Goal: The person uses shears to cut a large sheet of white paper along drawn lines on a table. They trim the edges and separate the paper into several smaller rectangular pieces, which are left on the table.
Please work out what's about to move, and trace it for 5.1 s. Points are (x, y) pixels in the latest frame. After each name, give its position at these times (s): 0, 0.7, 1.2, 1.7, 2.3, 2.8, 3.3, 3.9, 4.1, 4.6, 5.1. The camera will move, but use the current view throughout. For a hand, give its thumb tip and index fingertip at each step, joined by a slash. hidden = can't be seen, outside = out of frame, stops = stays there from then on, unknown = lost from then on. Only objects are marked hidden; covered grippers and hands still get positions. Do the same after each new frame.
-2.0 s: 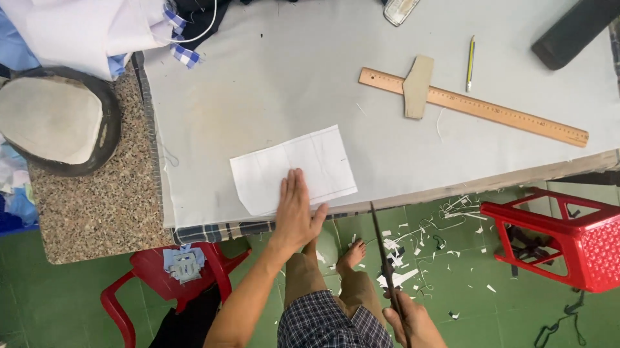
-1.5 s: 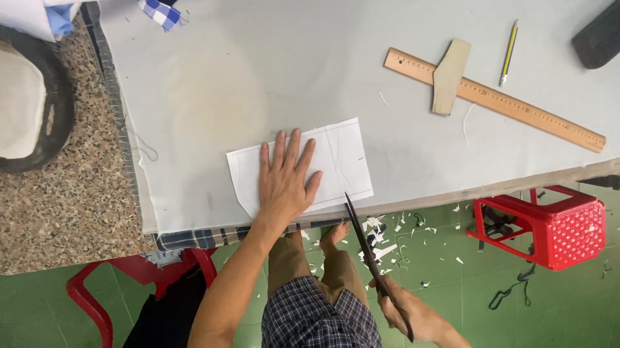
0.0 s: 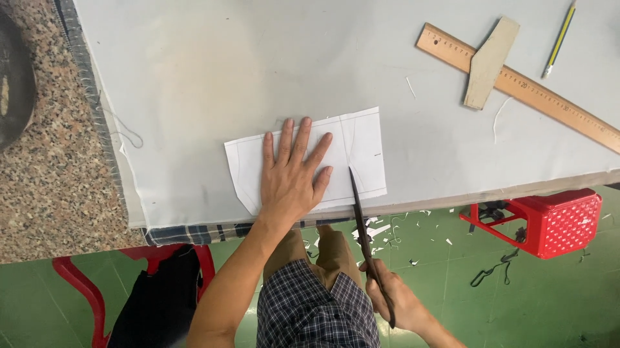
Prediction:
large black shears: (365, 242) (360, 217) (359, 203) (409, 195) (411, 256) (419, 245) (392, 217) (391, 212) (390, 211) (389, 198) (385, 186)
white paper sheet with angled corner: (306, 161) (306, 161) (306, 161) (291, 134) (357, 132) (357, 137) (353, 128) (348, 118) stops
left hand: (330, 166)/(330, 133) (332, 166)/(326, 130) (331, 167)/(325, 131) (333, 135)/(329, 98) (287, 159)/(258, 130) (325, 152)/(314, 127) (351, 137)/(340, 102) stops
right hand: (367, 281)/(358, 276) (357, 254)/(350, 250) (357, 240)/(348, 227) (404, 232)/(391, 225) (418, 296)/(417, 286) (432, 286)/(417, 274) (400, 257)/(387, 249) (398, 253)/(385, 247) (398, 252)/(386, 249) (396, 238)/(383, 232) (388, 222)/(373, 215)

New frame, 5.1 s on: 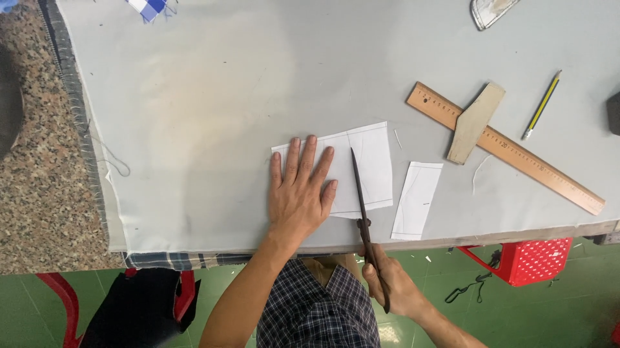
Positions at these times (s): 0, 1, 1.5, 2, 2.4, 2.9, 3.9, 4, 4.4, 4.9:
large black shears: (365, 227) (369, 213) (377, 286) (343, 265) (339, 261) (340, 261) (331, 241) stops
white paper sheet with angled corner: (332, 172) (332, 172) (310, 206) (310, 197) (309, 191) stops
left hand: (336, 181)/(331, 147) (336, 179)/(331, 147) (300, 205)/(285, 175) (297, 206)/(286, 174) (296, 207)/(286, 174) (296, 205)/(286, 174) (301, 202)/(287, 167) (301, 202)/(288, 167) (301, 202)/(287, 167) (306, 196)/(296, 162)
right hand: (364, 267)/(352, 253) (367, 254)/(358, 245) (389, 331)/(380, 319) (345, 310)/(337, 295) (339, 306)/(332, 285) (342, 304)/(333, 291) (330, 284)/(324, 271) (328, 281)/(322, 268) (332, 284)/(325, 271) (337, 289)/(327, 275)

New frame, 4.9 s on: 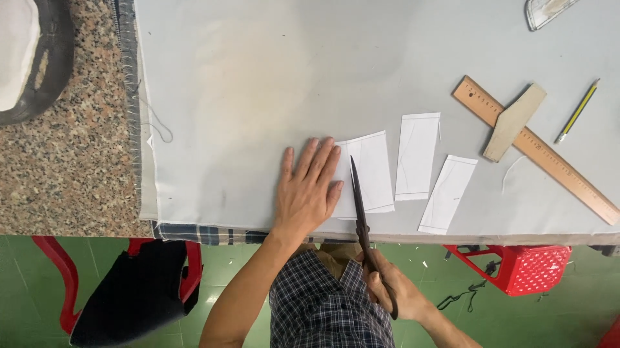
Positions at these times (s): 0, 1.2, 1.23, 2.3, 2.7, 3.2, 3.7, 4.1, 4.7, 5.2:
large black shears: (363, 232) (362, 227) (362, 227) (451, 230) (502, 242) (523, 244) (497, 252) (488, 247) (485, 248) (501, 251)
white rectangular paper piece with tick mark: (448, 194) (448, 194) (448, 194) (448, 194) (448, 194) (448, 170) (451, 186) (455, 184) (442, 190) (428, 191)
white rectangular paper piece: (373, 172) (373, 172) (373, 172) (373, 172) (338, 90) (344, 92) stops
left hand: (344, 182)/(338, 147) (344, 179)/(339, 144) (344, 180)/(339, 144) (379, 167)/(389, 143) (397, 133)/(390, 94) (461, 190)/(424, 155) (446, 197)/(449, 183) (450, 210)/(459, 178) (442, 206)/(455, 186) (435, 193)/(431, 170)
right hand: (369, 276)/(353, 264) (358, 268)/(352, 265) (359, 269)/(351, 264) (416, 268)/(422, 250) (467, 272)/(470, 259) (498, 280)/(498, 263) (480, 288)/(482, 274) (474, 287)/(476, 272) (473, 289)/(476, 274) (485, 289)/(484, 269)

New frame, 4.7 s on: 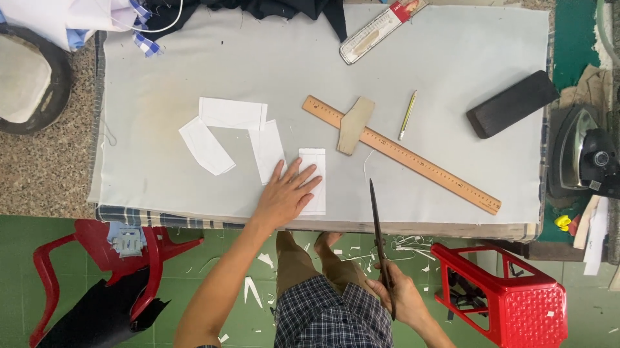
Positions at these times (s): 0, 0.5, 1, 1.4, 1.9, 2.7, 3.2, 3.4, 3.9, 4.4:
large black shears: (379, 245) (383, 241) (394, 195) (389, 169) (335, 212) (309, 243) (310, 242) (311, 239) (386, 214) (388, 205)
white rectangular paper piece with tick mark: (312, 182) (320, 193) (323, 227) (316, 202) (249, 149) (276, 168) (276, 168) (276, 167) (300, 240) (278, 221)
left hand: (312, 195)/(321, 177) (327, 195)/(317, 174) (324, 239)/(322, 226) (295, 269)/(349, 222) (271, 155)/(267, 140) (297, 177)/(292, 145) (300, 177)/(293, 146) (299, 177)/(292, 147) (279, 273)/(290, 260) (267, 214)/(293, 238)
right hand: (369, 284)/(375, 272) (369, 277)/(375, 262) (338, 237)/(364, 218) (314, 211)/(341, 196) (318, 252)/(313, 230) (289, 310)/(289, 269) (291, 308)/(292, 269) (294, 306)/(292, 269) (331, 274)/(343, 237) (307, 234)/(339, 220)

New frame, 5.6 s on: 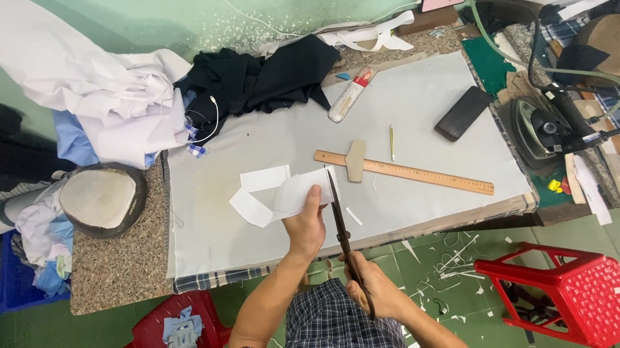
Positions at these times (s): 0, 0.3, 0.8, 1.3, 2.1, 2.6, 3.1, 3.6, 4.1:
large black shears: (343, 238) (344, 238) (344, 237) (390, 216) (388, 184) (373, 190) (338, 239) stops
white rectangular paper piece with tick mark: (305, 192) (307, 193) (305, 192) (323, 167) stops
white rectangular paper piece: hidden hidden hidden (302, 199) (343, 215) (316, 216) (300, 193) stops
left hand: (315, 190)/(305, 177) (316, 190)/(301, 176) (316, 189)/(304, 178) (314, 200)/(309, 205) (314, 243)/(319, 238) (323, 219)/(315, 199) (307, 190)/(300, 179) stops
right hand: (346, 283)/(338, 269) (345, 280)/(338, 269) (346, 278)/(339, 272) (377, 250)/(378, 242) (349, 222)/(364, 210) (350, 238)/(358, 215) (344, 283)/(339, 275) (340, 276)/(333, 264) (342, 278)/(333, 270)

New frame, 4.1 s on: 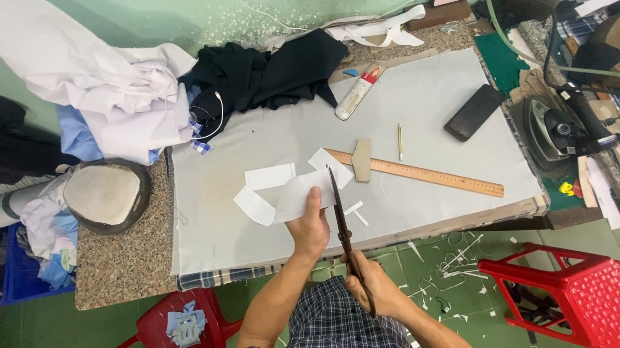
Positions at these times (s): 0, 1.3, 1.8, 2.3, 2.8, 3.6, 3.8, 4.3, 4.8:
large black shears: (345, 236) (395, 188) (344, 241) (344, 238) (344, 238) (383, 218) (368, 217) (373, 197) (346, 233)
white paper sheet with angled corner: (255, 207) (255, 207) (255, 207) (255, 207) (255, 207) (255, 207) (259, 205) (309, 224) (267, 212)
white rectangular paper piece: (306, 194) (327, 216) (306, 192) (306, 192) (306, 192) (342, 177) stops
left hand: (314, 191)/(305, 179) (345, 226)/(342, 210) (316, 193)/(309, 181) (317, 193)/(310, 181) (316, 194)/(311, 187) (257, 198)/(227, 207) (257, 201)/(252, 207) (305, 214)/(310, 206) (295, 200)/(275, 180)
right hand: (348, 281)/(338, 271) (363, 235)/(374, 218) (343, 282)/(338, 273) (344, 278)/(339, 269) (347, 281)/(339, 273) (372, 250)/(371, 244) (357, 252)/(360, 243) (340, 240)/(353, 222) (342, 274)/(335, 263)

